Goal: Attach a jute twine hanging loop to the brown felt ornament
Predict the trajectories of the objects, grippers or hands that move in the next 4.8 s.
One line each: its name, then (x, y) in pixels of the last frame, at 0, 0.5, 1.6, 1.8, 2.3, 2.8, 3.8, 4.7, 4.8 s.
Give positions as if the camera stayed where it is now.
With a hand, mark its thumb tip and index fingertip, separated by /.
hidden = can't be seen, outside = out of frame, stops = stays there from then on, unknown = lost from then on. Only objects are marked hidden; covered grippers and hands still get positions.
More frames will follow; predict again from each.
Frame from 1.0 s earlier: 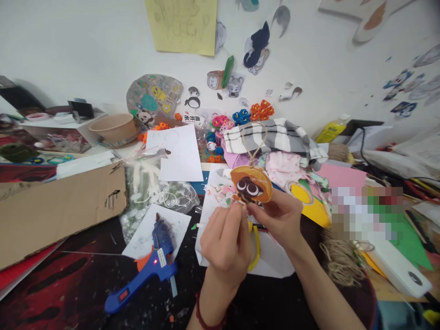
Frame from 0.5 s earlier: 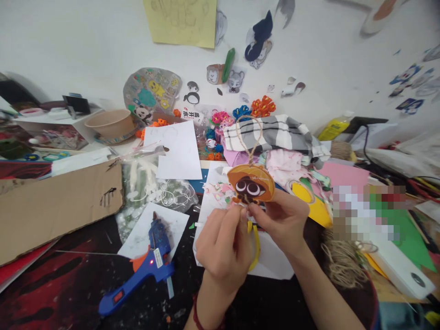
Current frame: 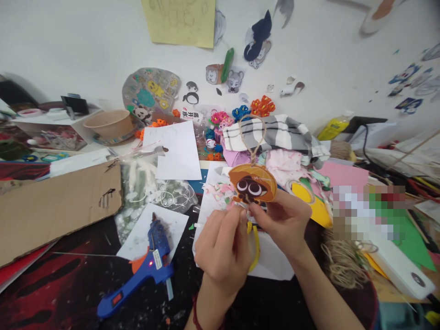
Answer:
brown felt cartoon ornament with jute loop: (252, 185) (253, 187) (254, 187) (253, 187) (249, 190) (248, 190) (245, 185) stops
left hand: (241, 214)/(247, 212) (243, 214)/(249, 213) (242, 215)/(247, 212) (242, 215)/(248, 212) (240, 214)/(244, 211) (239, 216)/(244, 211) (240, 211)/(244, 205) stops
right hand: (251, 205)/(249, 204) (250, 204)/(247, 203) (250, 205)/(247, 202) (250, 204)/(248, 205) (246, 205)/(244, 208) (245, 206)/(243, 210) (244, 204)/(242, 208) stops

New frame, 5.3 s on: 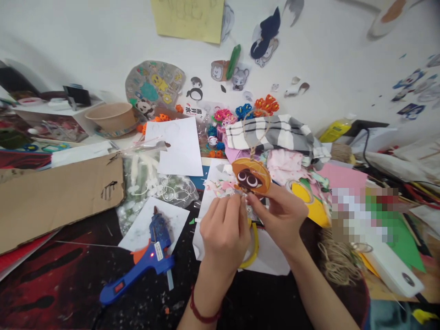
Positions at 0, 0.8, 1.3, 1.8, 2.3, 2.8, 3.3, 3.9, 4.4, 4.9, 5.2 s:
brown felt cartoon ornament with jute loop: (251, 178) (248, 184) (256, 178) (257, 178) (257, 179) (260, 178) (261, 177) (258, 177) (255, 184) (260, 179) (260, 179)
small red-handled metal craft tool: (241, 193) (242, 196) (243, 198) (243, 199) (243, 199) (243, 201) (245, 201) (242, 198) (240, 198) (246, 201) (244, 201)
left hand: (243, 202)/(247, 202) (241, 203)/(246, 223) (242, 207)/(250, 227) (243, 208)/(252, 224) (244, 209)/(253, 223) (246, 210)/(256, 223) (246, 210)/(255, 224) (245, 208)/(254, 227) (243, 206)/(250, 230) (245, 211)/(252, 229) (244, 210)/(252, 228)

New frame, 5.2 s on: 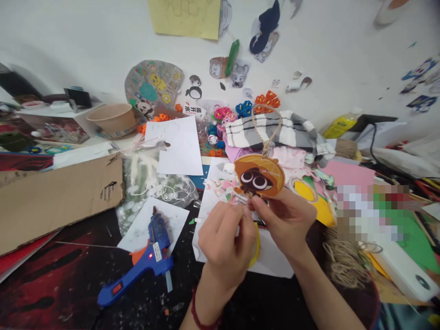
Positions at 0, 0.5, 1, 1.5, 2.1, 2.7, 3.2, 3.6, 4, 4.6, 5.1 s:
brown felt cartoon ornament with jute loop: (259, 177) (259, 178) (255, 181) (250, 188) (257, 180) (258, 180) (255, 180) (257, 179) (257, 180) (250, 186) (256, 181)
right hand: (253, 198)/(252, 197) (253, 198)/(251, 199) (249, 198)/(247, 205) (248, 201)/(244, 202) (251, 199)/(249, 201) (250, 198)/(248, 205) (250, 200)/(247, 202) (252, 199)/(250, 201) (250, 200)/(248, 200) (248, 203)/(245, 204) (251, 200)/(248, 204)

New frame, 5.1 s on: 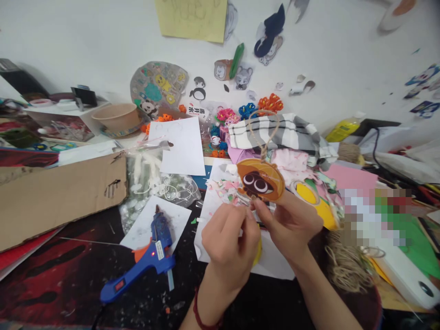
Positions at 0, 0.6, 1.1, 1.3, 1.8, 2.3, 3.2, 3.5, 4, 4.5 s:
brown felt cartoon ornament with jute loop: (260, 182) (258, 183) (255, 183) (252, 185) (256, 182) (257, 183) (258, 183) (257, 184) (258, 184) (252, 190)

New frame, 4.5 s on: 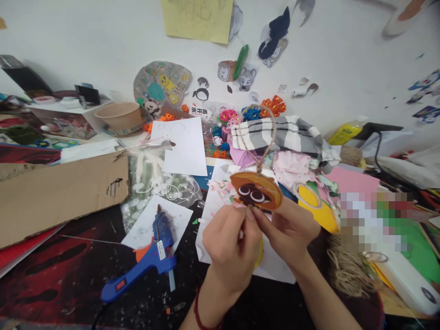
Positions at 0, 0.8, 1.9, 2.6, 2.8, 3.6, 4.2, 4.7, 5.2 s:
brown felt cartoon ornament with jute loop: (256, 192) (260, 186) (257, 184) (259, 184) (261, 186) (270, 185) (269, 188) stops
left hand: (244, 213)/(250, 240) (244, 215)/(252, 241) (243, 211)/(249, 237) (244, 207)/(255, 230) (244, 207)/(253, 229) (246, 211)/(256, 230) stops
right hand: (251, 208)/(249, 208) (254, 204)/(252, 202) (252, 202)/(249, 205) (251, 197)/(250, 204) (252, 199)/(248, 203) (256, 197)/(253, 203) (254, 200)/(251, 201) stops

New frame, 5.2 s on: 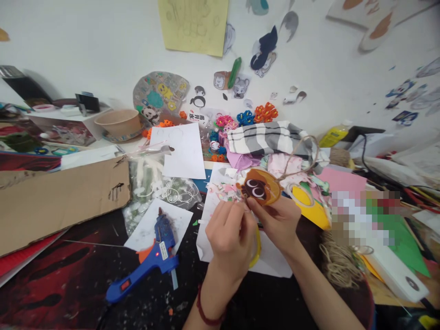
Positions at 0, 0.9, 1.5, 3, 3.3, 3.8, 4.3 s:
brown felt cartoon ornament with jute loop: (262, 188) (267, 185) (267, 187) (261, 201) (268, 194) stops
small red-handled metal craft tool: (241, 199) (243, 201) (244, 200) hidden (247, 207) stops
left hand: (242, 206)/(251, 228) (240, 209)/(249, 229) (244, 210)/(251, 231) (242, 207)/(250, 229) (245, 211)/(252, 232) (245, 211)/(253, 234) (247, 212)/(255, 237)
right hand: (249, 198)/(246, 202) (254, 196)/(251, 195) (252, 199)/(251, 194) (252, 204)/(245, 198) (254, 201)/(250, 198) stops

